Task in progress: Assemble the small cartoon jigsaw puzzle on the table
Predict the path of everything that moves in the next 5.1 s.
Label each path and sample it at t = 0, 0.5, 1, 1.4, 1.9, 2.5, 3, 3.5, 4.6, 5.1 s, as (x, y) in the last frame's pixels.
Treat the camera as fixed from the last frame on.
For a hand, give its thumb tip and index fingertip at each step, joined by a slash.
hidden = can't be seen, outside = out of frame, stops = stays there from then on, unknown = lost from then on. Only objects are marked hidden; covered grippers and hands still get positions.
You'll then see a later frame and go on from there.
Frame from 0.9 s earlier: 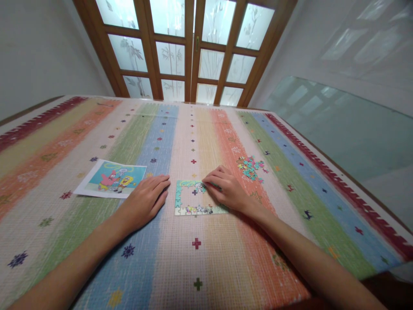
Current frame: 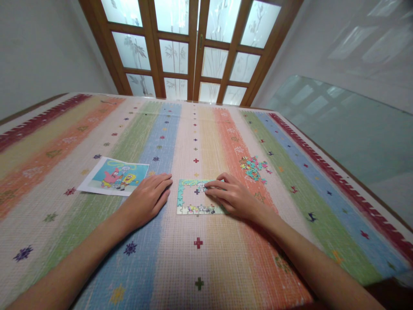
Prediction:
teal puzzle piece: hidden hidden hidden hidden hidden hidden (255, 160) (229, 173) (207, 193) (207, 194)
right hand: (212, 197)/(205, 198) (212, 197)/(205, 199) (213, 195)/(204, 196) (213, 196)/(205, 198) (220, 188)/(208, 185) (258, 162)/(251, 159) (256, 162)/(255, 162) (233, 172)/(231, 173) (216, 194)/(209, 195) (215, 198)/(206, 195)

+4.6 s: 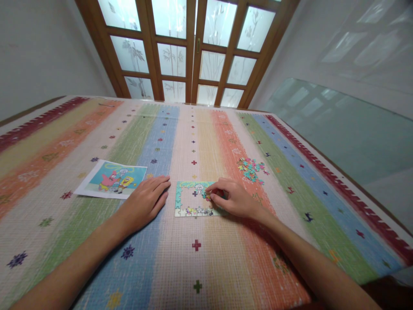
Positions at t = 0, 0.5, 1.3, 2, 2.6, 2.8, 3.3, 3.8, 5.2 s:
right hand: (214, 196)/(207, 197) (213, 199)/(204, 197) (210, 198)/(209, 197) (210, 198)/(209, 198) (209, 198)/(209, 198) (207, 198)/(208, 198) (202, 199)/(202, 199) (204, 197)/(198, 198) (206, 199)/(196, 201)

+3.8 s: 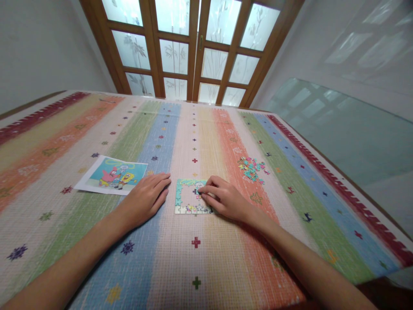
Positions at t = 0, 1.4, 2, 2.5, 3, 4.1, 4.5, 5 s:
left hand: (167, 192)/(172, 185) (168, 193)/(171, 184) (176, 208)/(178, 183) (176, 212)/(180, 181) stops
right hand: (204, 195)/(198, 196) (206, 197)/(197, 198) (261, 168)/(252, 163) (267, 169)/(257, 165) (259, 170)/(258, 172) (259, 171)/(257, 170) (258, 171)/(256, 168) (258, 171)/(260, 171)

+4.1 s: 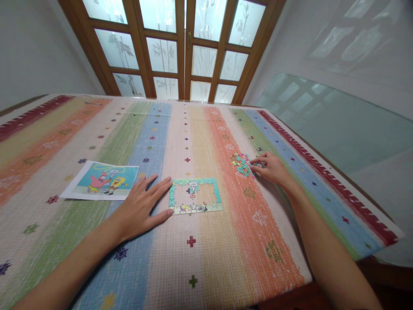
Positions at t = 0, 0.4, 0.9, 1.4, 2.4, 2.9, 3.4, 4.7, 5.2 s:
multicolored puzzle piece: hidden (249, 163) (250, 164) (231, 167) (193, 200) stops
right hand: (251, 166)/(249, 166) (250, 166)/(249, 164) (250, 166)/(252, 166) (234, 166)/(234, 167) (195, 201)/(192, 202) (201, 209)/(192, 212) (197, 210)/(192, 211) (217, 212)/(208, 179) (217, 214)/(206, 181)

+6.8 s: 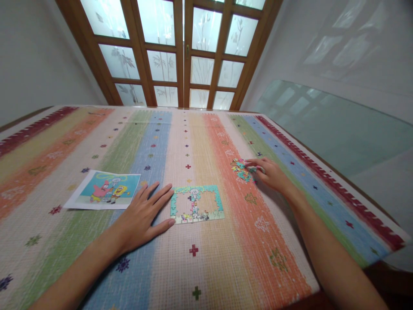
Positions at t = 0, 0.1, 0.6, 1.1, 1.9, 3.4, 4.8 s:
teal and yellow puzzle piece: hidden hidden hidden (245, 171) (242, 172) (203, 198) (197, 204)
right hand: (256, 171)/(244, 165) (257, 171)/(244, 163) (258, 169)/(248, 161) (247, 174)/(245, 172) (244, 172)/(247, 174) (205, 198)/(205, 199) (199, 220)/(194, 210)

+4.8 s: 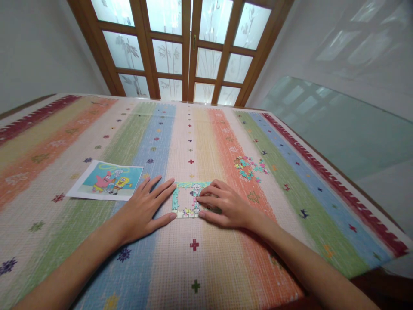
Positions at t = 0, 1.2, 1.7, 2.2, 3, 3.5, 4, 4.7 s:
right hand: (201, 215)/(196, 206) (217, 203)/(203, 197) (216, 203)/(202, 199) (209, 203)/(201, 206) (210, 200)/(201, 198) (210, 199)/(202, 198) (218, 190)/(210, 189) (265, 162)/(258, 160)

